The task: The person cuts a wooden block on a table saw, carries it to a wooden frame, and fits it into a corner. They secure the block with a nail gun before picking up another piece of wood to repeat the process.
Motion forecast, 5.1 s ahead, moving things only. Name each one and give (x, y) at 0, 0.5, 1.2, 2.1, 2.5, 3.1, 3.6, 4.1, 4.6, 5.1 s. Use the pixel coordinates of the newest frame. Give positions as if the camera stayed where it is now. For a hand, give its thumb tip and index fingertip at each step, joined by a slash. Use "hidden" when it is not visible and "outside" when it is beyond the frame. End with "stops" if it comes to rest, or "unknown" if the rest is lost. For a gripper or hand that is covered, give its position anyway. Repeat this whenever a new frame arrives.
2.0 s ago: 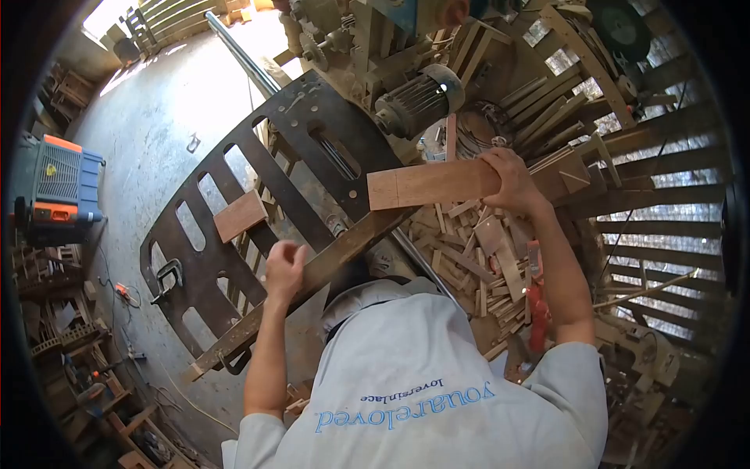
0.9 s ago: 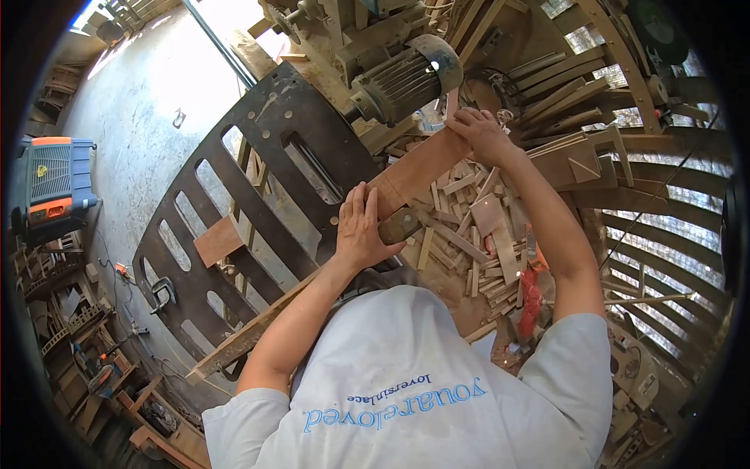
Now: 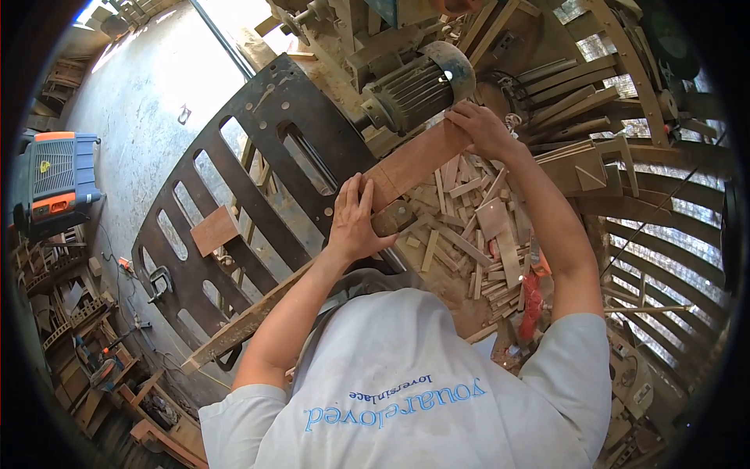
long plywood plank: (417, 159) (413, 152) (396, 124) (428, 104) (350, 140) (227, 225) (236, 276) stops
small square plywood block: hidden hidden hidden (339, 152) (345, 164) (354, 183) (362, 199) (382, 192) (386, 188) (385, 184)
slotted sliding saw table: (248, 220) (245, 215) (233, 195) (225, 194) (214, 216) (216, 226) (228, 236) (253, 224) stops
left hand: (391, 235)/(370, 180) (384, 226)/(366, 176) (359, 196)/(340, 146) (356, 197)/(332, 145) (365, 209)/(347, 160) (372, 186)/(353, 164) (371, 228)/(355, 197) (364, 217)/(370, 187) (364, 210)/(372, 184) (360, 206)/(370, 182)
right hand: (469, 147)/(447, 114) (464, 140)/(443, 107) (445, 110)/(421, 81) (460, 109)/(458, 80) (386, 172)/(357, 115) (233, 238)/(215, 212) (248, 271)/(239, 253) (353, 233)/(366, 207) (358, 229)/(370, 198) (358, 227)/(369, 195)

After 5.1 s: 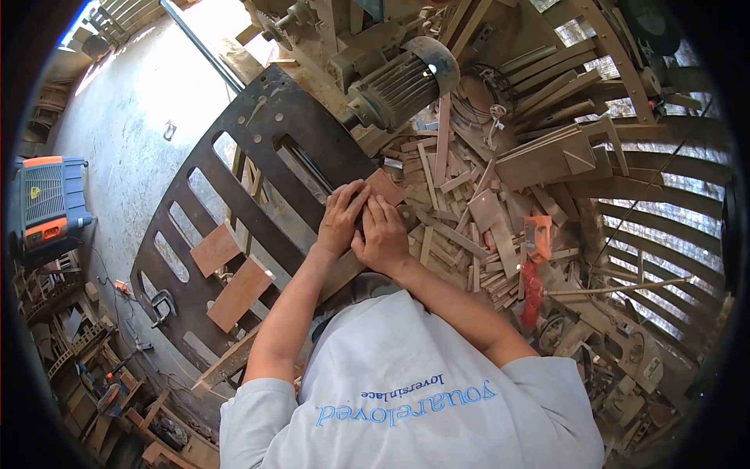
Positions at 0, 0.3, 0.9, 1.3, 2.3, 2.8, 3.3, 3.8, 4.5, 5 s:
small square plywood block: (382, 188) (373, 177) (348, 153) (341, 144) (368, 180) (377, 186) (375, 186) (371, 179) (355, 160) (367, 175)
slotted sliding saw table: (251, 234) (242, 224) (223, 203) (221, 197) (241, 227) (246, 231) (244, 231) (242, 227) (228, 211) (239, 222)
right hand: (359, 233)/(367, 200) (349, 220)/(357, 188) (324, 193)/(331, 160) (319, 184)/(326, 151) (349, 222)/(356, 189) (356, 230)/(364, 197) (355, 229)/(363, 196) (351, 223)/(358, 189) (333, 202)/(341, 169) (346, 217)/(354, 183)

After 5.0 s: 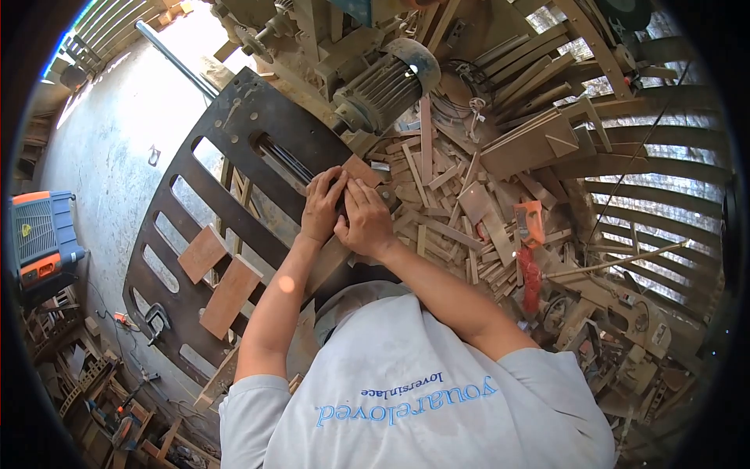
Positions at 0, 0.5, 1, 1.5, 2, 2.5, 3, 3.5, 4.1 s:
small square plywood block: (361, 174) (374, 186) (374, 186) (372, 184) (362, 173) (350, 161) (342, 155) (353, 168) (365, 176)
slotted sliding saw table: (236, 234) (247, 246) (247, 247) (246, 245) (238, 233) (229, 222) (222, 214) (229, 230) (239, 238)
left hand: (341, 195)/(346, 173) (354, 208)/(360, 185) (354, 208)/(359, 185) (354, 207)/(358, 184) (344, 196)/(347, 173) unknown
right hand: (344, 217)/(349, 183) (357, 230)/(363, 197) (357, 230)/(363, 197) (357, 229)/(361, 196) (345, 216)/(349, 183) (333, 205)/(337, 171) (324, 198)/(329, 164) (338, 212)/(342, 177) (348, 222)/(354, 187)

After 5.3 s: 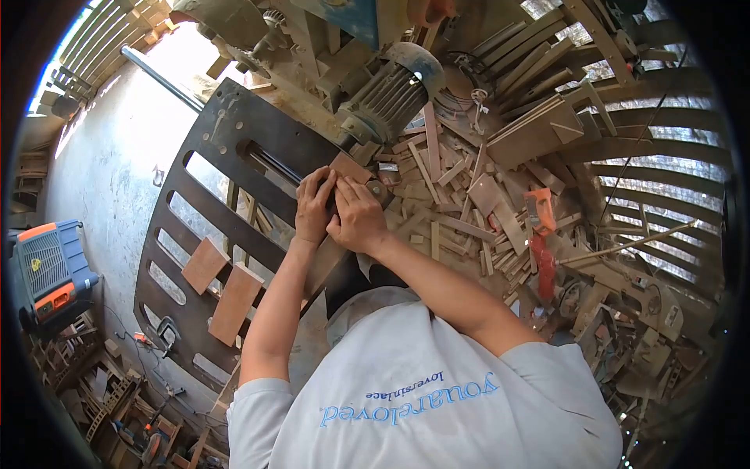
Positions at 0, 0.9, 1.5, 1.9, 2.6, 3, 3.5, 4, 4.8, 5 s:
small square plywood block: (349, 170) (370, 185) (352, 171) (354, 175) (359, 181) (376, 193) (376, 193) (373, 188) (338, 167) (334, 179)
slotted sliding saw table: (234, 242) (247, 250) (235, 242) (239, 244) (245, 247) (253, 253) (253, 253) (249, 252) (237, 236) (234, 233)
left hand: (333, 193)/(335, 171) (353, 210)/(355, 186) (335, 195)/(337, 171) unknown
right hand: (337, 215)/(337, 181) (358, 233)/(360, 198) (339, 218)/(342, 181) unknown

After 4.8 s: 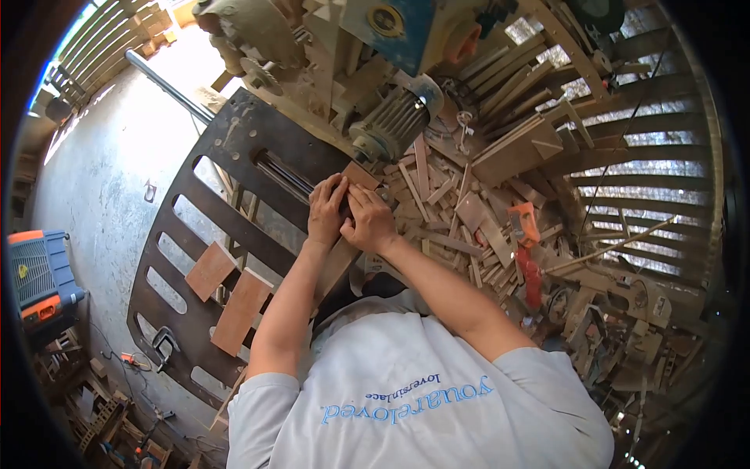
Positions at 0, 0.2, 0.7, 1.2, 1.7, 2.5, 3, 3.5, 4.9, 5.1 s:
small square plywood block: (360, 177) (357, 187) (295, 280) (232, 457) outside outside outside outside outside outside
medium rectangular plywood block: (211, 271) (211, 271) (211, 271) (211, 271) (211, 271) (211, 271) hidden hidden outside outside
left hand: (344, 202)/(344, 178) (347, 207)/(340, 181) (287, 294)/(274, 277) (239, 468)/(233, 462) outside outside outside outside outside outside
right hand: (349, 219)/(349, 187) (358, 222)/(358, 202) (485, 38)/(483, 46) (226, 304)/(206, 285) (240, 349)/(222, 340) (225, 362)/(218, 346) (205, 269)/(192, 254) (121, 397)/(118, 397) outside outside

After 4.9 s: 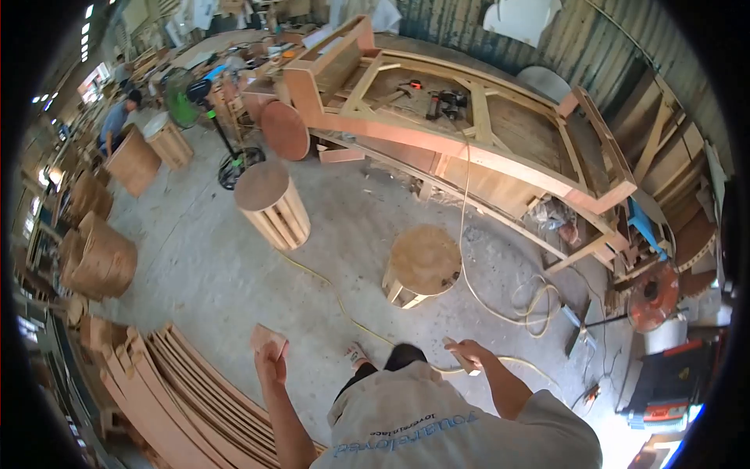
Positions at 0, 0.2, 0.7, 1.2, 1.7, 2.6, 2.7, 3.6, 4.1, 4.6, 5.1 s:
small square plywood block: (268, 341) (261, 242) (242, 116) hidden hidden hidden hidden hidden (316, 77) (326, 81) (324, 47)
medium rectangular plywood block: (463, 356) (442, 323) (395, 127) (361, 109) stops
wooden-handled hammer: (389, 97) (389, 97) (389, 97) (389, 97) (388, 97) (478, 108) stops
black pneumatic nail gun: (445, 104) (445, 104) (445, 104) (445, 104) (445, 104) (445, 104) (445, 104) (458, 70) (430, 91) (390, 83) (320, 34)
left hand: (267, 342)/(267, 333) (261, 237)/(264, 229) (239, 109)/(242, 111) (276, 71)/(285, 73) (301, 65)/(305, 70) (359, 71)/(359, 76) (358, 71)/(358, 76) (322, 90)/(324, 92) (312, 70)/(317, 78) (324, 74)/(334, 79) (321, 41)/(329, 46)
right hand: (446, 349)/(454, 352) (435, 303)/(432, 318) (402, 120)/(390, 127) (357, 114)/(367, 104) (372, 106)/(374, 113) (473, 110)/(477, 112) (463, 103)/(466, 107) (454, 68)/(456, 71) (431, 85)/(430, 90) (394, 70)/(391, 74) (314, 28)/(318, 35)

